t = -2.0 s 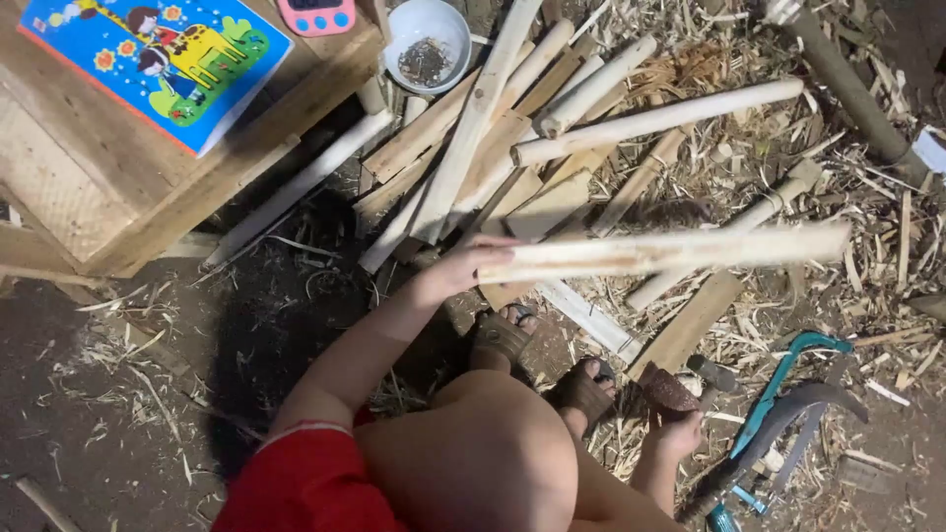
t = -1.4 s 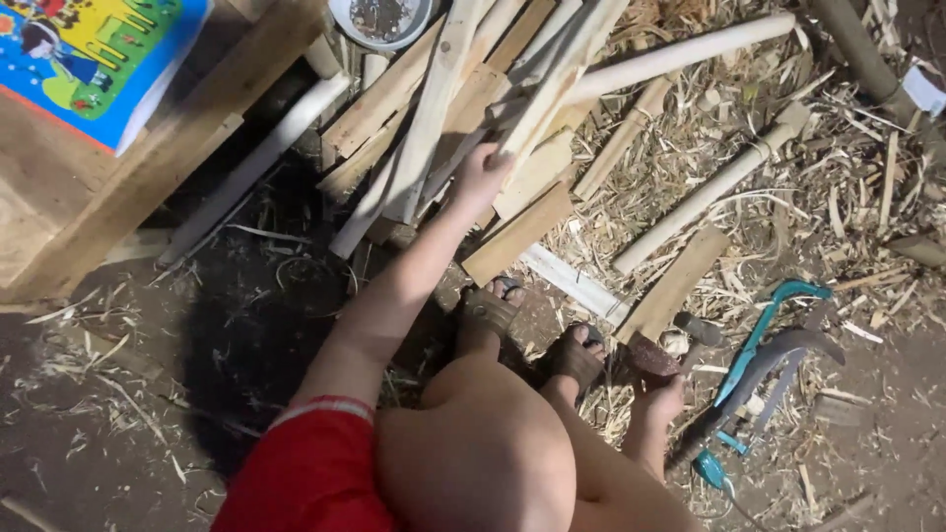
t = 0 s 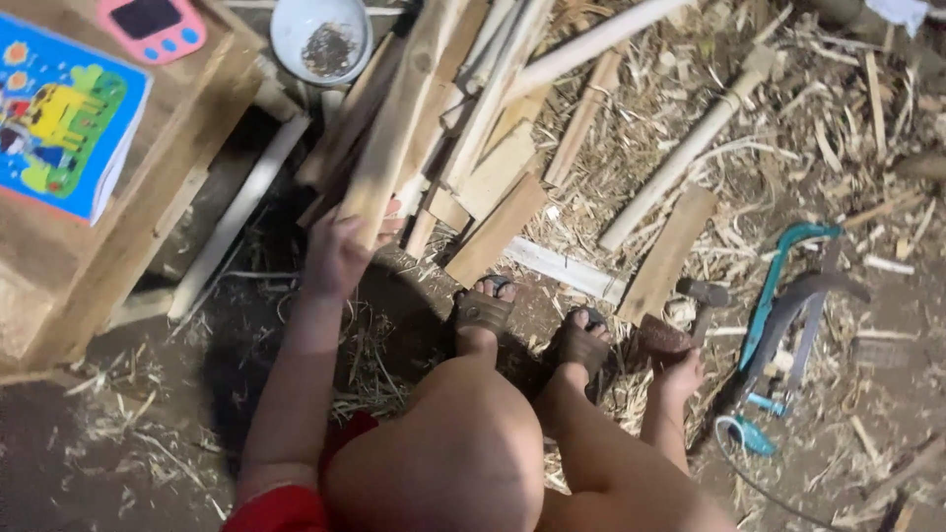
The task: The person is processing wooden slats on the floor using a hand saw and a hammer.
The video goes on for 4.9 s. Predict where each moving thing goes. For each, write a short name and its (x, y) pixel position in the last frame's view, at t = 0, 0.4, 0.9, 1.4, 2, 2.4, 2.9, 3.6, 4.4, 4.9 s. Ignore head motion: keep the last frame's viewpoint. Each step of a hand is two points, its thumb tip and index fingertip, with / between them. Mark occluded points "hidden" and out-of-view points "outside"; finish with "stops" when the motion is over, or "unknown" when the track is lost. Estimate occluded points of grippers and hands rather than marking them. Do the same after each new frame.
pale flat wooden slat with knot: (405, 111) (512, 118) (610, 225) (681, 271) (820, 289) (913, 362) (917, 337) (937, 310) (914, 298) (872, 270)
brown piece of sandpaper: (664, 338) (669, 343) (733, 374) (700, 388) stops
dark curved machete: (776, 325) (776, 325) (776, 325) (776, 325) (781, 315) (820, 295) (746, 267) (725, 245) (712, 270) (700, 242)
left hand: (360, 214)/(370, 199) (387, 239)/(417, 210) (481, 291)/(500, 281) (576, 307)/(595, 266) (760, 269)/(796, 240) (900, 338)/(921, 332) outside outside (931, 245)/outside (898, 200)/outside
right hand: (699, 342)/(690, 347) (713, 351)/(697, 349) (781, 409)/(768, 388) (787, 424)/(789, 426) (749, 405)/(755, 408) (801, 392)/(806, 396) (763, 373)/(741, 379) (748, 364)/(721, 371) (734, 361)/(707, 362) (730, 361)/(701, 370)

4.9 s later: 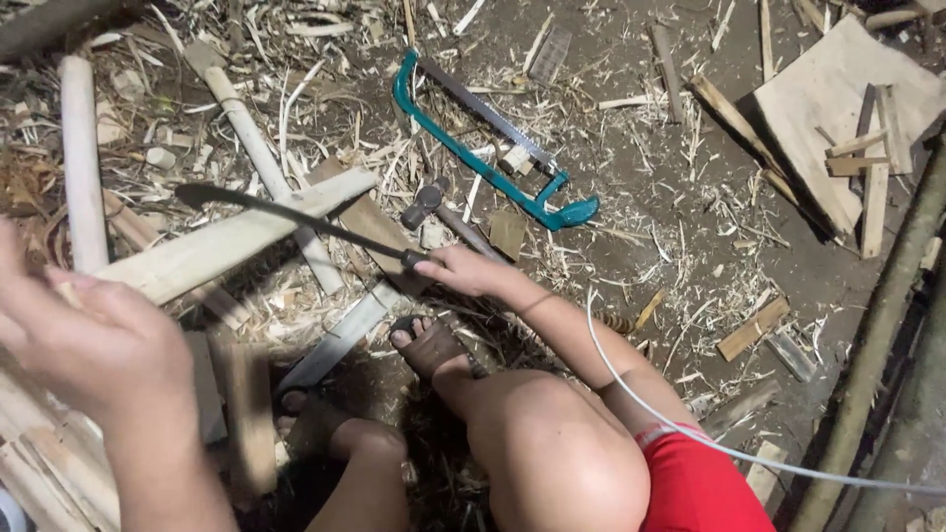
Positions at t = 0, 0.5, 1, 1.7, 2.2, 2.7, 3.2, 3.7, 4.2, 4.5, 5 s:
pale flat wooden slat with knot: (229, 241) (185, 256) (192, 258) (196, 255) (192, 262) (204, 261) (215, 254) (224, 246) (200, 263) (208, 264) (211, 267)
dark curved machete: (310, 222) (328, 225) (322, 222) (307, 238) (302, 237) (340, 216) (329, 239) (333, 222) (309, 248) (341, 211) (345, 215)
left hand: (61, 275)/(2, 225) (55, 289)/outside (83, 283)/outside (98, 293)/(52, 243) (98, 298)/(34, 253) (119, 296)/(73, 264) (118, 295)/(64, 249) (138, 284)/(86, 245) (121, 308)/(47, 264) (148, 301)/(88, 267) (145, 302)/(81, 269)
right hand: (420, 267)/(437, 278) (417, 267)/(438, 277) (416, 266)/(438, 280) (419, 276)/(441, 273) (414, 281)/(432, 281) (432, 268)/(455, 271) (426, 283)/(447, 277) (423, 269)/(446, 267) (430, 289)/(448, 282) (433, 268)/(454, 270) (435, 262)/(456, 258)

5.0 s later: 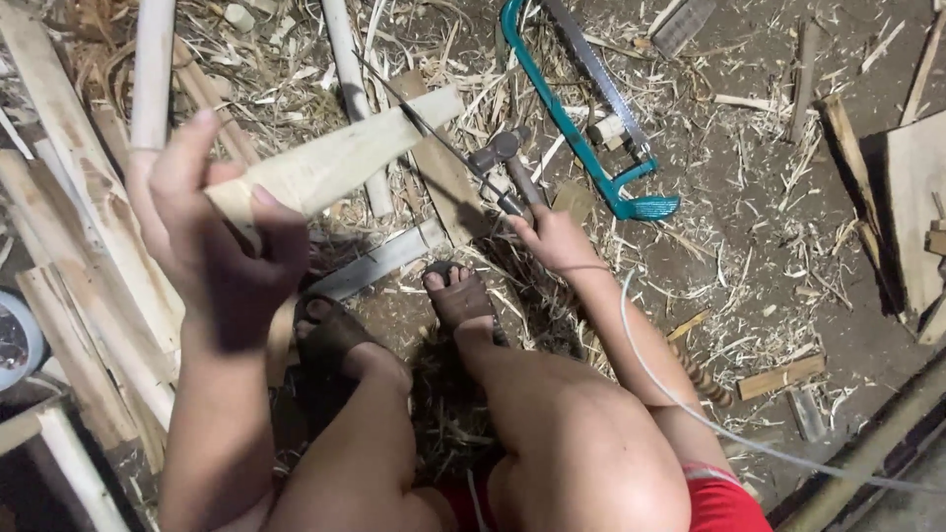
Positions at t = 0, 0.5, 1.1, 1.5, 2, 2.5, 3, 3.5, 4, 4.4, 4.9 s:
pale flat wooden slat with knot: (334, 163) (353, 161) (372, 151) (377, 157) (376, 158) (368, 149) (381, 157) stops
dark curved machete: (433, 136) (430, 142) (437, 137) (437, 134) (443, 134) (431, 132) (444, 142) (457, 144) (449, 132) (458, 140) (450, 141)
left hand: (254, 180)/(204, 121) (275, 171)/(240, 118) (268, 180)/(278, 143) (283, 186)/(303, 170) (317, 190)/(317, 178) (259, 166)/(283, 154) (269, 172)/(289, 169) (292, 196)/(299, 176) (312, 196)/(313, 177) (290, 191)/(296, 182) (275, 194)/(295, 189)
right hand: (512, 218)/(530, 219) (497, 232)/(517, 238) (511, 220)/(523, 168) (504, 226)/(525, 170) (515, 215)/(537, 225) (494, 226)/(518, 236) (508, 219)/(527, 167) (525, 208)/(543, 221) (524, 212)/(540, 228) (523, 218)/(542, 234) (517, 224)/(532, 230)

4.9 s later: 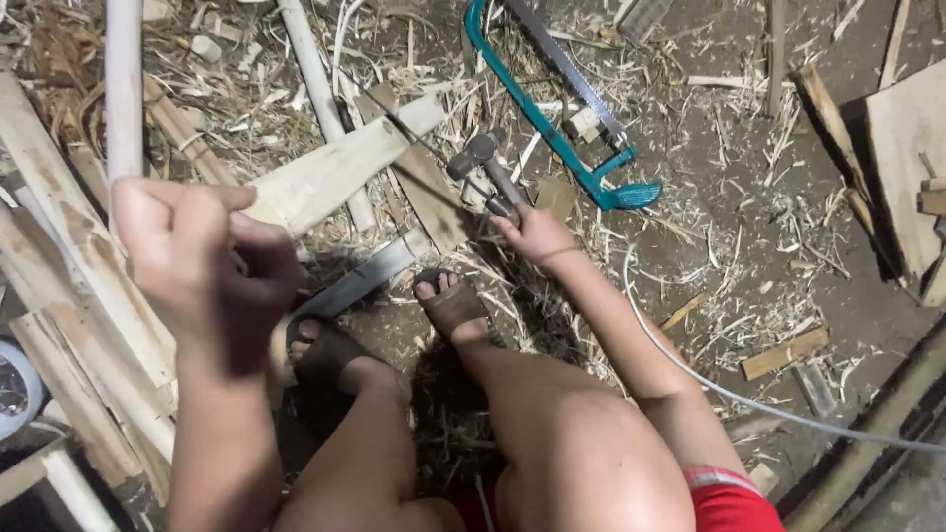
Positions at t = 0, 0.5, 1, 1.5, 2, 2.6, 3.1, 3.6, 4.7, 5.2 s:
pale flat wooden slat with knot: (334, 168) (333, 166) (339, 166) (350, 166) (346, 164) (352, 166) (355, 175) (372, 168) (364, 173) (375, 163)
dark curved machete: (421, 143) (430, 144) (421, 147) (413, 152) (417, 150) (422, 162) (429, 147) (395, 158) (439, 146) (440, 138)
left hand: (221, 218)/(241, 210) (231, 204)/(247, 201) (240, 219)/(248, 196) (246, 220)/(257, 197) (227, 208)/(239, 185) (247, 217)/(256, 202) (276, 209)/(282, 212) (281, 219)/(289, 190) (267, 208)/(281, 210) (267, 212)/(275, 185)
right hand: (496, 220)/(514, 225) (497, 215)/(517, 221) (495, 225)/(518, 200) (488, 237)/(510, 245) (500, 226)/(525, 228) (491, 227)/(503, 222) (504, 226)/(533, 232) (511, 237)/(521, 195) (503, 224)/(526, 226) (497, 223)/(516, 238)

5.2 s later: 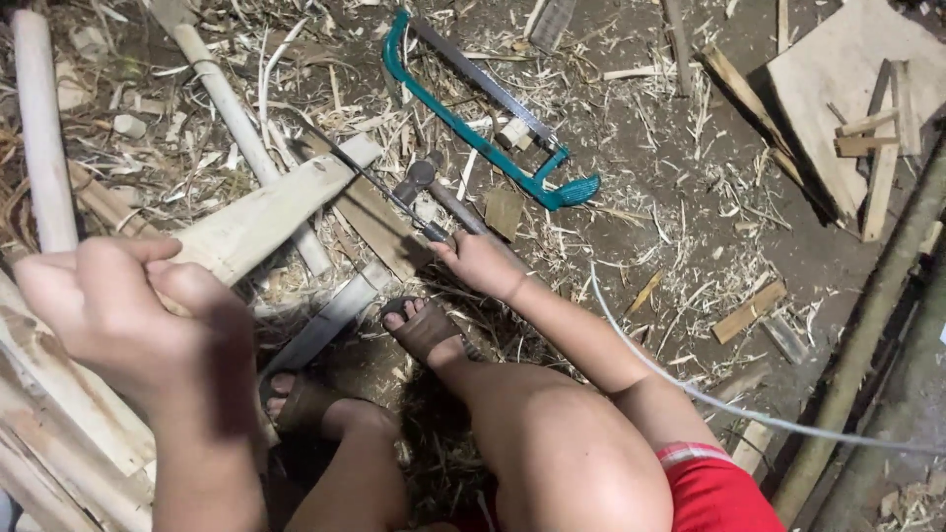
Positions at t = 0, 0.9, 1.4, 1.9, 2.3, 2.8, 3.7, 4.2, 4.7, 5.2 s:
pale flat wooden slat with knot: (269, 216) (272, 222) (261, 226) (255, 231) (258, 231) (251, 229) (232, 235) (245, 228) stops
dark curved machete: (364, 174) (365, 182) (342, 181) (364, 181) (368, 185) (318, 194) (344, 197) (336, 179) (326, 186) (318, 186)
left hand: (161, 284)/(167, 256) (190, 296)/(190, 269) (183, 292)/(180, 258) (187, 288)/(173, 255) (191, 288)/(184, 255) (181, 276)/(170, 236) (136, 292)/(133, 240) (162, 289)/(159, 243) (164, 293)/(173, 245) (164, 278)/(167, 236)
right hand: (435, 245)/(459, 255) (443, 246)/(462, 257) (441, 252)/(463, 257) (445, 251)/(466, 259) (443, 246)/(463, 253) (430, 269)/(452, 260) (435, 257)/(454, 256) (428, 249)/(454, 253) (430, 255)/(453, 258) (431, 261)/(455, 256)

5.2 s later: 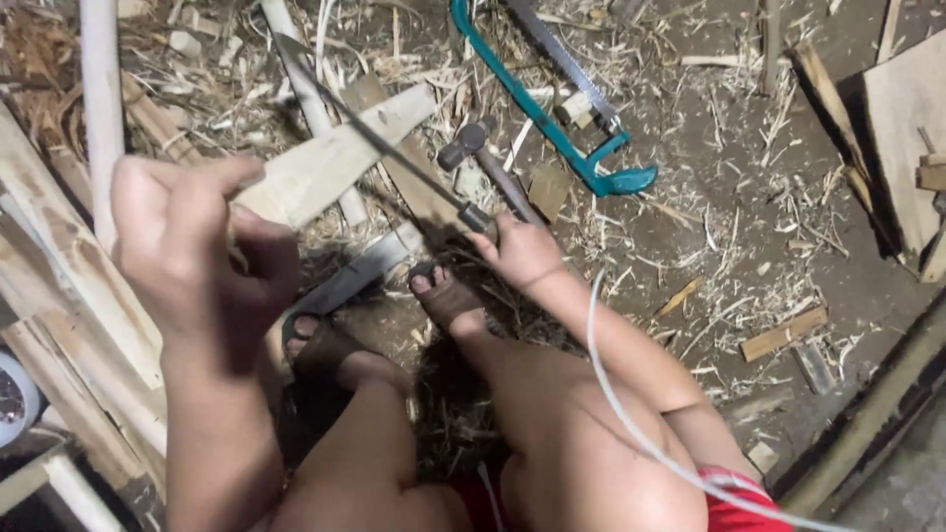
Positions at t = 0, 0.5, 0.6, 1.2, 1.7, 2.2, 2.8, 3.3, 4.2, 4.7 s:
pale flat wooden slat with knot: (328, 166) (320, 177) (318, 173) (311, 178) (328, 180) (326, 184) (313, 177) (319, 175) (323, 195) (283, 191)
dark curved machete: (378, 142) (403, 152) (381, 147) (412, 160) (443, 156) (440, 150) (440, 148) (440, 150) (446, 156) (398, 158)
left hand: (241, 208)/(251, 164) (227, 218)/(234, 177) (233, 211)/(235, 169) (207, 222)/(220, 185) (264, 233)/(248, 200) (262, 233)/(256, 213) (238, 216)/(230, 185) (225, 207)/(235, 166) (260, 236)/(253, 186) (147, 216)/(61, 167)
right hand: (478, 237)/(503, 235) (479, 234)/(503, 241) (478, 239)/(499, 225) (486, 233)/(506, 243) (500, 229)/(517, 244) (499, 226)/(518, 243) (495, 221)/(523, 237) (499, 226)/(527, 245) (501, 230)/(519, 239) (476, 244)/(498, 251)

